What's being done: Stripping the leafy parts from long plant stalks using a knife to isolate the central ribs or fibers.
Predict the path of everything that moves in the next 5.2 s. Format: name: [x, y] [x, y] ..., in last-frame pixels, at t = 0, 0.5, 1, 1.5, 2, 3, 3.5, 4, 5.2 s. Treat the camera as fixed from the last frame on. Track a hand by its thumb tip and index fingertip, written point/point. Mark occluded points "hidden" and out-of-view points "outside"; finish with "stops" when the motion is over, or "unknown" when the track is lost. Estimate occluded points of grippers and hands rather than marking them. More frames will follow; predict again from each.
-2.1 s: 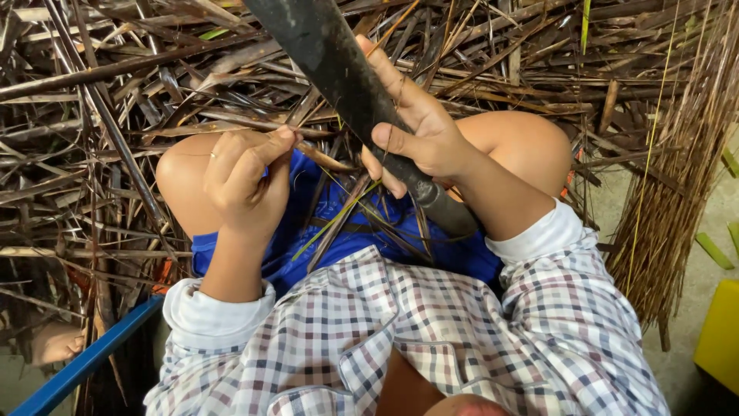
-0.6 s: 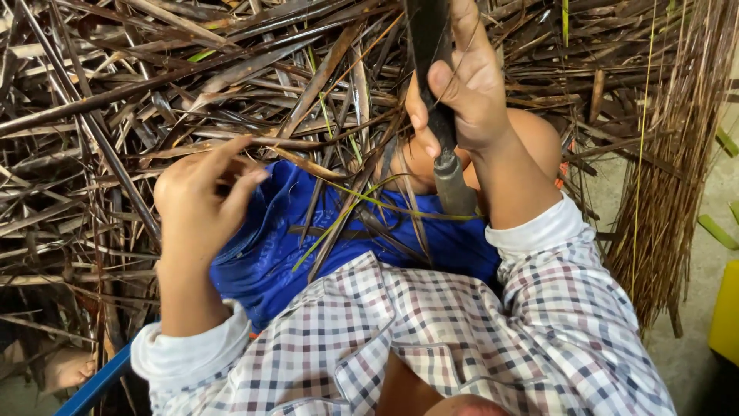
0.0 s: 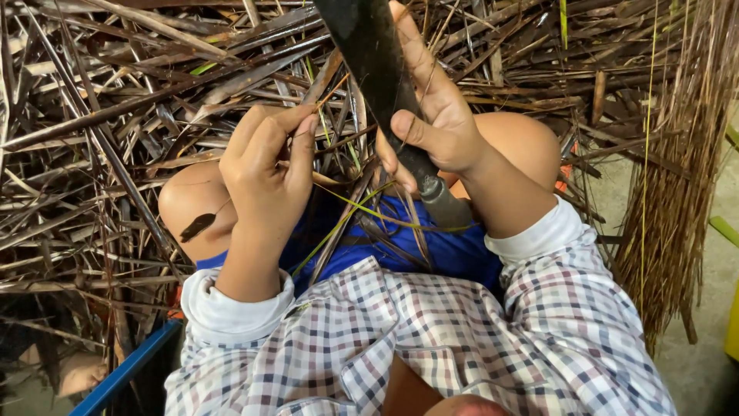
dark-bladed machete: [381, 81] [370, 83] [400, 70] [431, 52] [450, 48] [480, 24] [491, 22] [439, 30] [370, 72]
thin palm leaf rib: [344, 81] [331, 91] [344, 81] [347, 71] [342, 81] [305, 103] [267, 90] hidden [388, 29]
left hand: [308, 117]/[309, 120] [294, 128]/[295, 134] [278, 146]/[280, 137] [251, 158]/[254, 154] [237, 171]/[239, 182] [185, 199]/[197, 209] [88, 211]/[104, 212] unknown
right hand: [396, 122]/[400, 18] [388, 128]/[391, 27] [409, 107]/[419, 8] [437, 77]/outside [451, 65]/outside [491, 12]/outside [501, 4]/outside [438, 47]/[437, 20] [389, 105]/[372, 26]

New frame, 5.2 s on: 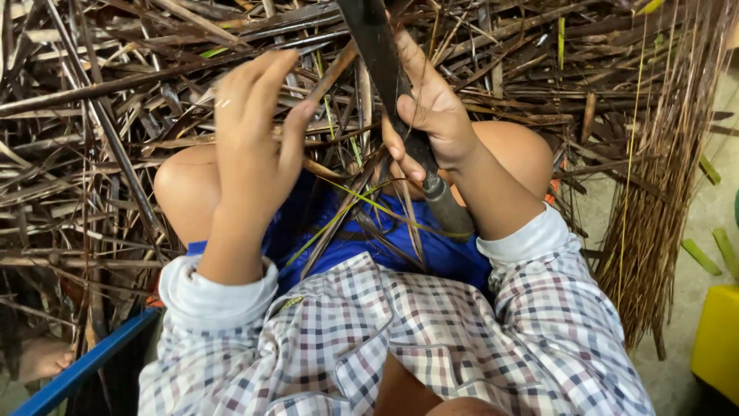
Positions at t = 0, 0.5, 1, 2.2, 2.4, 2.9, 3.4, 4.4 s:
dark-bladed machete: [386, 72] [351, 94] [330, 99] [319, 116] [407, 61] [303, 129] [370, 97] [297, 137]
thin palm leaf rib: [406, 32] [353, 44] [341, 61] [307, 63] [307, 56] [313, 52] [315, 73] [328, 67]
left hand: [308, 102]/[304, 69] [322, 95]/[332, 106] [298, 104]/[303, 121] [267, 120]/[277, 123] [262, 115]/[266, 116] [266, 117]/[270, 122] [274, 119]/[278, 119] [266, 132]/[279, 139]
right hand: [402, 104]/[390, 29] [375, 133]/[361, 52] [360, 140]/[340, 71] [348, 153]/[321, 101] [403, 85]/[380, 39] [342, 165]/[307, 133] [380, 138]/[355, 93] [341, 171]/[309, 146]

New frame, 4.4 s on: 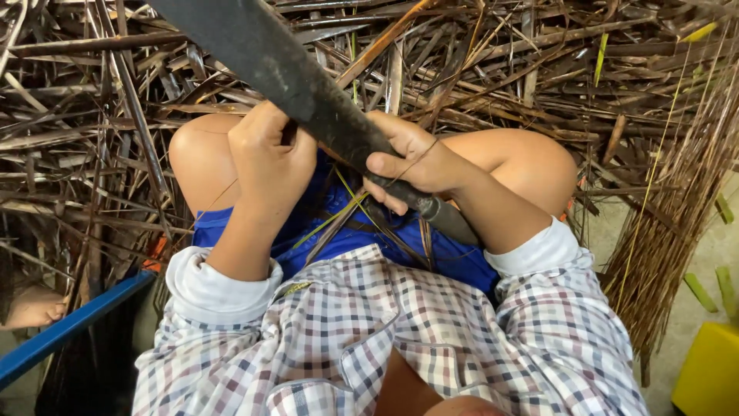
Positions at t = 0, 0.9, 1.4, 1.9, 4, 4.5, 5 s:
dark-bladed machete: [329, 118] [375, 109] stops
thin palm leaf rib: [375, 49] [162, 226] hidden hidden hidden hidden hidden
left hand: [301, 108]/[314, 117] [289, 145]/[286, 146] [325, 173]/[326, 168] [164, 87]/[171, 98] [305, 54]/[295, 13] [315, 39]/outside [285, 16]/[300, 14]
right hand: [373, 159]/[344, 128] [414, 120]/[420, 94] [403, 182]/[389, 166] [674, 261]/[670, 244] unknown

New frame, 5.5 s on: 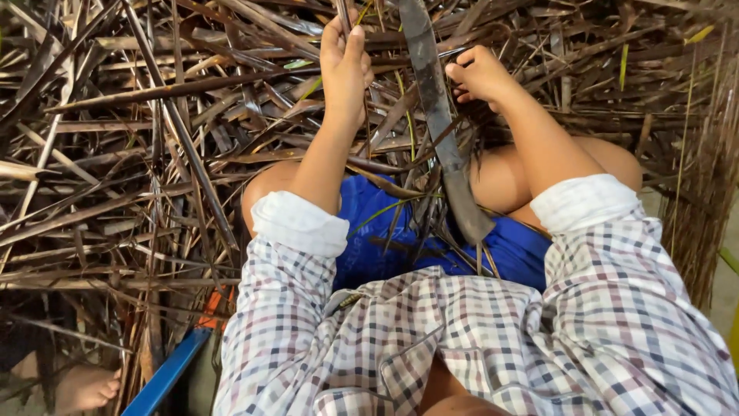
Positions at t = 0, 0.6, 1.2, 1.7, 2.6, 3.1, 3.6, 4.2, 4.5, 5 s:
dark-bladed machete: [440, 121] [440, 121] [440, 121] [432, 112] [476, 72] [438, 95] [412, 102] [419, 86] [446, 81] [485, 66]
dried brown palm leaflet: [343, 14] [355, 79] [357, 87] [353, 16] outside outside outside outside outside outside
left hand: [355, 30]/[358, 13] [349, 40]/[349, 31] [351, 40]/[348, 25] [359, 36]/[361, 18] [396, 56]/[394, 25] [420, 84]/[424, 54] [399, 79]/[409, 53] [400, 77]/[416, 56] [416, 78]/[431, 57] [439, 87]/[441, 73]
right hand: [446, 65]/[462, 72] [457, 43]/[450, 62] [458, 45]/[447, 69] [428, 83]/[435, 74] [477, 86]/[482, 71] [438, 132]/[452, 55] [430, 130]/[426, 110] [432, 127]/[417, 101] [455, 103]/[442, 65] [491, 84]/[502, 19]

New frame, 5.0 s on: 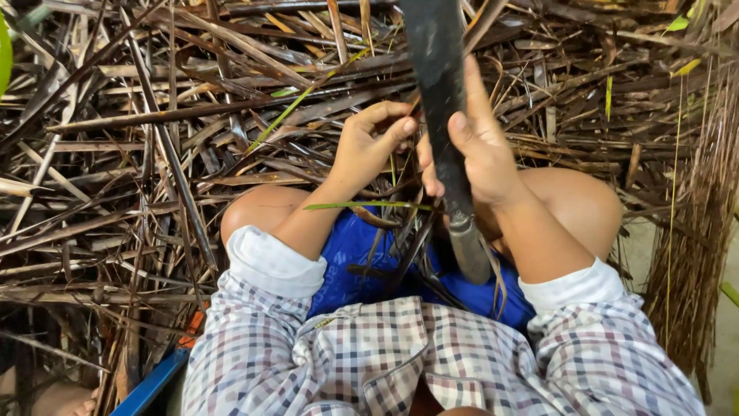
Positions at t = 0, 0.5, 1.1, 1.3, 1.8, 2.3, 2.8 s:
dark-bladed machete: [443, 104] [407, 125] [384, 124] [380, 129] [389, 121] [422, 110] [432, 107]
dried brown palm leaflet: [479, 29] [449, 69] [423, 54] [422, 57] [437, 59] [454, 65] [469, 69]
left hand: [411, 120]/[415, 107] [398, 114]/[407, 96] [395, 110]/[396, 99] [397, 112]/[399, 104] [392, 110]/[396, 111] [384, 117]/[393, 121] [405, 126]/[401, 115]
right hand: [454, 121]/[469, 58] [419, 145]/[415, 83] [408, 161]/[413, 98] [405, 162]/[411, 99] [413, 158]/[418, 96] [431, 129]/[448, 65] [439, 125]/[448, 63]

